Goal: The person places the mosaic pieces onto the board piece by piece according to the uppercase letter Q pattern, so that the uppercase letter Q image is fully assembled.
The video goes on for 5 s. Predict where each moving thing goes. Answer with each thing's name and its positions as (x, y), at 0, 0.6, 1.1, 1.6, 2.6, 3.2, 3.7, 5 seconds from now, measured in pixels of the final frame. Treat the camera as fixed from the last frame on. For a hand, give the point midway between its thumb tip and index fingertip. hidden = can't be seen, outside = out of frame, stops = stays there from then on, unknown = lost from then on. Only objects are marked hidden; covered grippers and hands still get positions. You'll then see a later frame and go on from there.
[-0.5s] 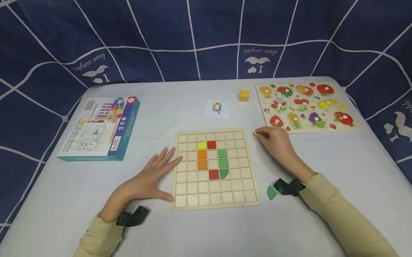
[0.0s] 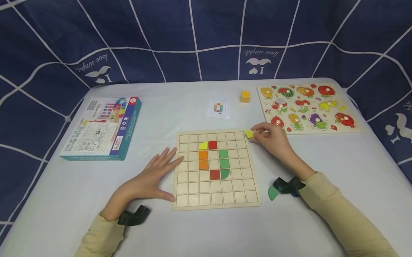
yellow quarter-circle mosaic piece: (249, 133) (223, 142) stops
green quarter-circle mosaic piece: (272, 193) (272, 193) (272, 193) (272, 193) (270, 190) (268, 182) (236, 169) (203, 175)
right hand: (252, 133) (225, 140) (222, 144) (235, 142) (269, 194) (268, 183) (237, 169) (202, 182)

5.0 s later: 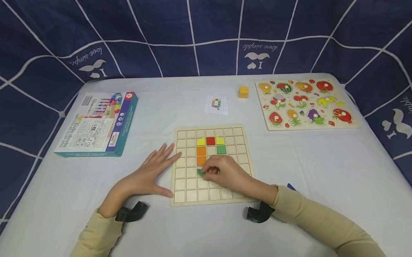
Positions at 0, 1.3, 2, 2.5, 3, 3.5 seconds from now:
blue semicircle mosaic piece: (291, 187) (291, 187) (281, 178) (235, 172) (225, 179) (225, 180)
right hand: (200, 179) (292, 185) (281, 182) (234, 176) (223, 183) (221, 185)

